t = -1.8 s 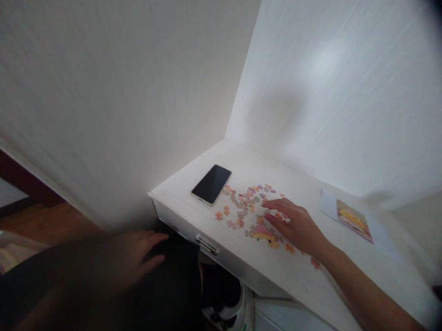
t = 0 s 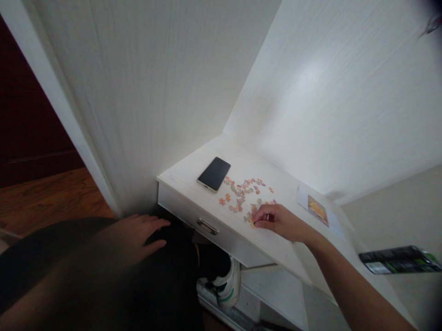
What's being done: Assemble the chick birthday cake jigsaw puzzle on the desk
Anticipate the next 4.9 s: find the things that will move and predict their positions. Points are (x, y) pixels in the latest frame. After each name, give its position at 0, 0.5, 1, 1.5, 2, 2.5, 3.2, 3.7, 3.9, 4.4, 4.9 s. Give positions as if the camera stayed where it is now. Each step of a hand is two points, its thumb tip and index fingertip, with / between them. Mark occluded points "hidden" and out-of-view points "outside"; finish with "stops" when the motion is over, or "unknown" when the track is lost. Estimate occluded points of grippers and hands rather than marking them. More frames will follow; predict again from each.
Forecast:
pink puzzle piece: hidden hidden hidden hidden hidden hidden hidden (259, 181) (262, 182) (264, 185) (264, 204)
left hand: (165, 239)/(169, 224) (172, 238)/(169, 224) (176, 231)/(174, 223) (179, 231)/(177, 223) (196, 230)/(204, 229) (257, 219)/(262, 219) (248, 236)/(265, 230) (247, 235)/(262, 230) (246, 239)/(259, 233) (251, 241)/(256, 230) (250, 239)/(258, 227)
right hand: (256, 223)/(255, 225) (256, 224)/(257, 219) (258, 220)/(261, 215) (259, 223)/(264, 219) (261, 197)/(270, 204) (279, 190)/(276, 191) (276, 187)/(270, 185) (259, 187)/(252, 185) (261, 187)/(256, 185) (263, 192)/(258, 188) (264, 210)/(260, 212)

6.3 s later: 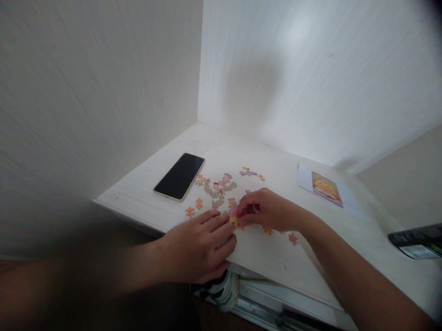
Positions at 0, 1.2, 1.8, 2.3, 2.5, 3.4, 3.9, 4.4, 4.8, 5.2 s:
yellow-orange puzzle piece: hidden hidden hidden (257, 200) (257, 200) (257, 200) (257, 200) (256, 200) (255, 199) (250, 217)
left hand: (228, 263)/(234, 241) (228, 263)/(233, 242) (230, 260)/(237, 233) (200, 205)/(204, 198) (198, 198)/(202, 197) (219, 193)/(220, 191) (217, 208)/(225, 197) (216, 211)/(224, 205) (220, 245)/(235, 228) (225, 257)/(236, 230)
right hand: (240, 221)/(238, 221) (238, 219)/(237, 210) (235, 210)/(243, 200) (258, 170)/(263, 180) (258, 171)/(261, 180) (285, 161)/(281, 159) (269, 190)/(271, 192) (262, 201)/(258, 201) (259, 200)/(259, 201) (253, 221)/(253, 220)

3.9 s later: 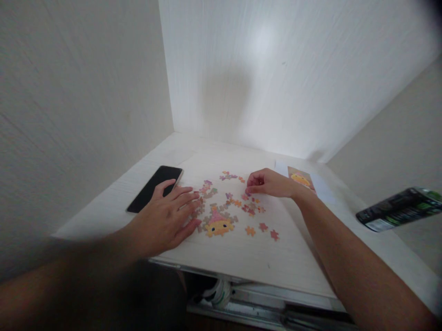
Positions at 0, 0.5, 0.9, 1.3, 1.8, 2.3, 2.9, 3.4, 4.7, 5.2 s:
yellow-orange puzzle piece: (238, 203) (236, 204) (234, 204) (230, 223) (229, 227) (231, 227) (231, 226) (231, 231) stops
orange puzzle piece: (250, 231) (250, 231) (250, 231) (250, 231) (250, 231) (250, 231) (250, 231) (250, 232) (217, 230) (215, 235)
left hand: (195, 220)/(202, 207) (194, 224)/(202, 215) (200, 259)/(213, 237) (205, 271)/(216, 239) (204, 280)/(217, 239) (204, 276)/(217, 239) (204, 273)/(218, 238) (205, 268)/(215, 237) (203, 260)/(215, 234) (203, 260)/(214, 234)
right hand: (247, 192)/(250, 194) (241, 205)/(238, 205) (238, 204)/(238, 205) (232, 227)/(234, 226) (231, 229)/(236, 229) (233, 223)/(242, 226) (229, 224)/(240, 226) (255, 237)/(254, 230) (218, 237)/(223, 240) (216, 240)/(217, 236)

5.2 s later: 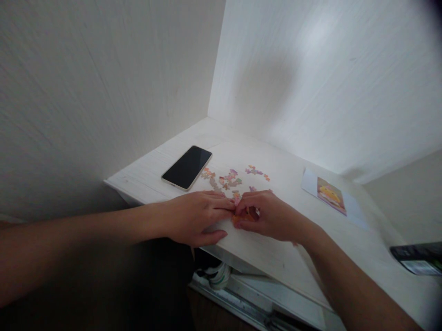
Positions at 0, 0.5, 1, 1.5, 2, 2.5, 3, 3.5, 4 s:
left hand: (225, 237)/(237, 218) (226, 235)/(236, 220) (225, 233)/(237, 219) (225, 234)/(237, 219) (225, 234)/(238, 219) (209, 194)/(218, 191) (218, 200)/(217, 205) (206, 185)/(207, 189) (207, 197)/(200, 199)
right hand: (238, 224)/(239, 220) (239, 228)/(235, 230) (238, 227)/(235, 227) (238, 216)/(238, 217) (235, 214)/(241, 213) (277, 167)/(279, 175) (277, 174)/(275, 179) (276, 197)/(277, 197) (269, 185)/(278, 191)

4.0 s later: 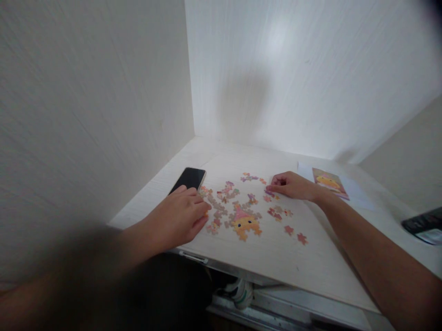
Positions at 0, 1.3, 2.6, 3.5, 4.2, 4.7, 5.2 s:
yellow-orange puzzle piece: (276, 195) (248, 220) (248, 228) (248, 228) (248, 229) (248, 229) (243, 229)
left hand: (207, 217)/(201, 220) (232, 235)/(238, 230) (240, 263)/(248, 241) (239, 260)/(249, 242) (240, 262)/(249, 243) (249, 293)/(255, 283) unknown
right hand: (266, 189)/(276, 193) (248, 224)/(246, 228) (256, 233)/(256, 231) (246, 225)/(261, 222) (247, 225)/(259, 219) (246, 226)/(259, 218) (241, 213)/(257, 214)

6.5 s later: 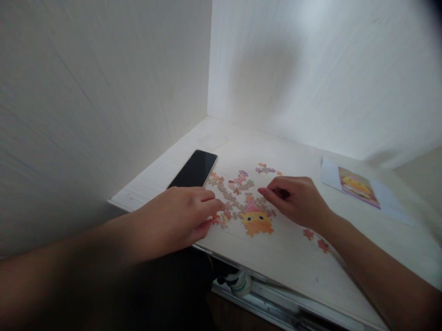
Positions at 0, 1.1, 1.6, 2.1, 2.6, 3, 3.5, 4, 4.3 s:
orange and pink puzzle piece: (215, 220) (257, 234) (254, 234) stops
left hand: (209, 221)/(220, 218) (255, 243)/(254, 244) (248, 243)/(252, 242) (242, 220)/(246, 217) (222, 224)/(224, 219) (221, 222)/(226, 222) (218, 224)/(222, 230) (223, 228)/(224, 231) (224, 227)/(226, 230)
right hand: (261, 191)/(271, 201) (257, 209)/(248, 200) (256, 209)/(247, 200) (255, 210)/(246, 200) (254, 209)/(246, 200) (254, 208)/(246, 200) (285, 169)/(283, 174) (291, 186)/(293, 191) (302, 200)/(302, 201)

